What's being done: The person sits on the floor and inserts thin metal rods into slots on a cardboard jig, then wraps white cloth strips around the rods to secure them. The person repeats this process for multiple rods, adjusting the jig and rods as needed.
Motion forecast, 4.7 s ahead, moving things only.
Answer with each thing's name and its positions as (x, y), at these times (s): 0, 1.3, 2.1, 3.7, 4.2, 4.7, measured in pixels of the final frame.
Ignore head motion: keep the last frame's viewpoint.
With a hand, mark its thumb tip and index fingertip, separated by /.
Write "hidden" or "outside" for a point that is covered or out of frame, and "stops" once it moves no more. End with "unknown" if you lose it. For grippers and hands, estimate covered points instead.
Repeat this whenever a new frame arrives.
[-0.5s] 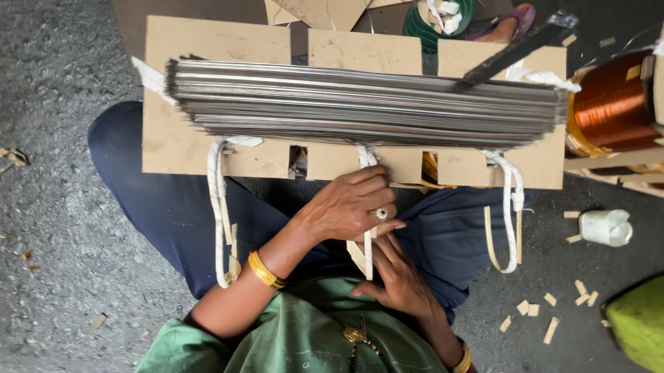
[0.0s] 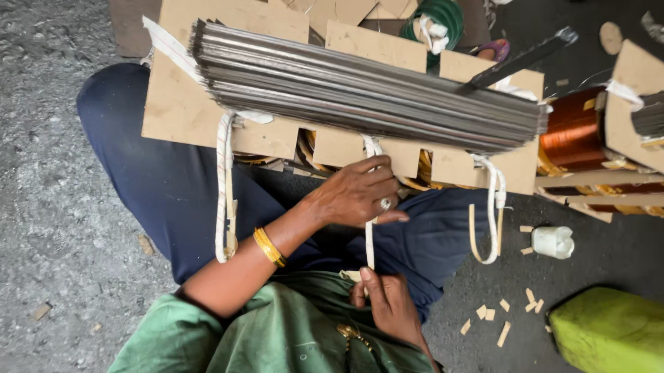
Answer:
white cloth-wrapped metal rod: (370, 238) (448, 69) stops
white cloth-wrapped metal rod: (494, 226) (492, 222) (491, 249) (557, 84) (536, 69) (591, 101)
left hand: (405, 226)/(387, 206) (422, 160)/(411, 127) (502, 248)/(474, 229) (542, 64)/(503, 95) (511, 53)/(490, 91) (569, 106)/(560, 123)
right hand: (366, 270)/(361, 302) (462, 242)/(468, 221) (477, 267)/(446, 290) (652, 327)/outside unknown

